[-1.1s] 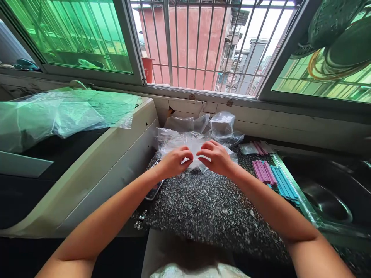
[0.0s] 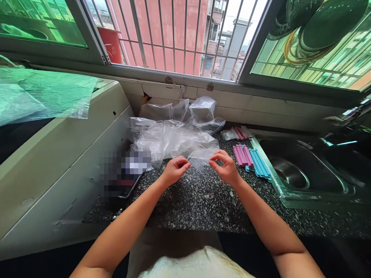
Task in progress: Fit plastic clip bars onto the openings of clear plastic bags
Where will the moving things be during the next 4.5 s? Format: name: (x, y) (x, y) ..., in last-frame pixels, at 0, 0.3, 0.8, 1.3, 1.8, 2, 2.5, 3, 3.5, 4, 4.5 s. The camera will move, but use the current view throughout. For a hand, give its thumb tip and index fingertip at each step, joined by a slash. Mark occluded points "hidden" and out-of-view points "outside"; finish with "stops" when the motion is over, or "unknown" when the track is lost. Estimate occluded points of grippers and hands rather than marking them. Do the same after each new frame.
small clear plastic bag: (199, 160) (199, 162) (197, 164) (201, 166) (202, 167) (201, 167) (200, 170) (200, 169) (197, 172) (197, 172) (193, 175)
left hand: (190, 163)/(188, 169) (191, 166)/(190, 171) (189, 166)/(188, 171) (189, 167)/(187, 172) (189, 168)/(187, 174) (190, 169)/(187, 172) (191, 168)/(189, 174) (192, 171)/(192, 169) (192, 169)/(190, 175) (194, 172)/(192, 173) (193, 171)/(191, 177)
right hand: (210, 160)/(211, 162) (208, 161)/(209, 163) (206, 163)/(208, 167) (211, 160)/(214, 164) (211, 160)/(214, 165) (210, 161)/(213, 166) (209, 162)/(212, 167) (207, 163)/(209, 168) (205, 164)/(207, 169) (200, 166)/(203, 171) (200, 166)/(202, 172)

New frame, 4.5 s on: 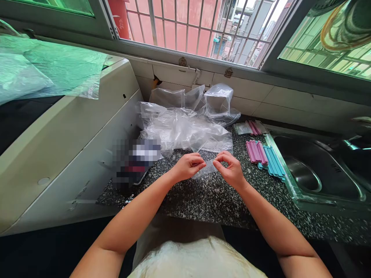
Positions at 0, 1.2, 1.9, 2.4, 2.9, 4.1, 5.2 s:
small clear plastic bag: (206, 168) (200, 166) (198, 170) (199, 170) (199, 173) stops
left hand: (206, 164)/(203, 170) (203, 156)/(199, 160) (202, 156)/(198, 159) (205, 157)/(200, 160) (205, 160)/(202, 161) (204, 159)/(200, 162) (205, 162)/(201, 164)

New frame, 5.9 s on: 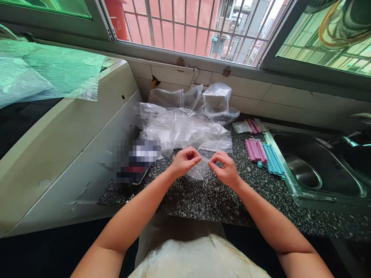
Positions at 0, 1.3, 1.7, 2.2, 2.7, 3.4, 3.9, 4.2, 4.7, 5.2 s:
small clear plastic bag: (198, 168) (198, 172) (197, 172) (198, 169) (199, 171) (198, 175) (199, 169) (200, 168) (200, 176) (200, 175)
left hand: (203, 157)/(198, 161) (205, 160)/(201, 163) (204, 160)/(200, 163) (203, 158)/(199, 161) (202, 160)/(200, 162) (204, 163)/(201, 167) (202, 157)/(198, 161) (203, 157)/(199, 161) (206, 162)/(202, 165) (204, 160)/(199, 164)

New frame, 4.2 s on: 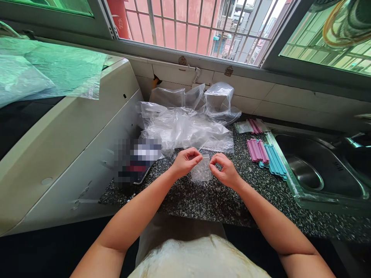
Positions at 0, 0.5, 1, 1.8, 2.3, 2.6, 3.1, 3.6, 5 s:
small clear plastic bag: (201, 168) (201, 176) (202, 175) (202, 171) (201, 173) (201, 172) (200, 166) (201, 165) (203, 158)
left hand: (205, 157)/(200, 161) (208, 163)/(204, 165) (206, 160)/(201, 164) (203, 157)/(199, 160) (203, 159)/(198, 162) (203, 157)/(197, 161) (200, 152)/(192, 157) (200, 151)/(194, 155) (199, 149)/(196, 155)

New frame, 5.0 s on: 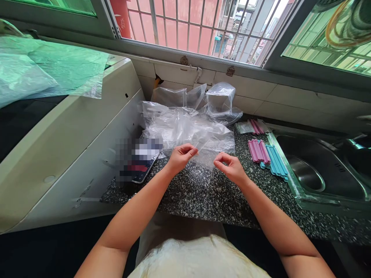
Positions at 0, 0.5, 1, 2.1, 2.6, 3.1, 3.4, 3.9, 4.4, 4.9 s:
small clear plastic bag: (205, 158) (205, 158) (203, 156) (201, 158) (204, 165) (206, 161) (207, 159) (209, 166) (203, 168) (203, 172)
left hand: (200, 149)/(197, 155) (200, 149)/(197, 154) (197, 146)/(195, 151) (195, 145)/(195, 150) (201, 152)/(200, 157) (203, 152)/(200, 157) (201, 151)/(199, 156) (204, 157)/(200, 161) (201, 153)/(196, 157) (203, 159)/(198, 162)

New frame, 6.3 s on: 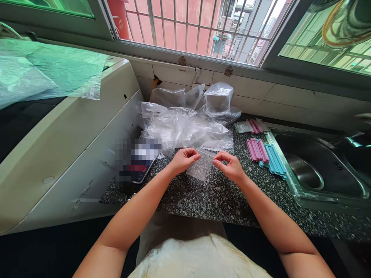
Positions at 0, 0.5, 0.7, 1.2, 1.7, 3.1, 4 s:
pink plastic clip bar: hidden hidden hidden hidden (262, 148) (205, 157) (205, 159)
right hand: (213, 160)/(215, 164) (255, 146)/(254, 146) (263, 151)/(264, 151) (261, 153)/(265, 153) (264, 153)/(266, 154) (212, 163)/(212, 163) (209, 165)/(212, 166)

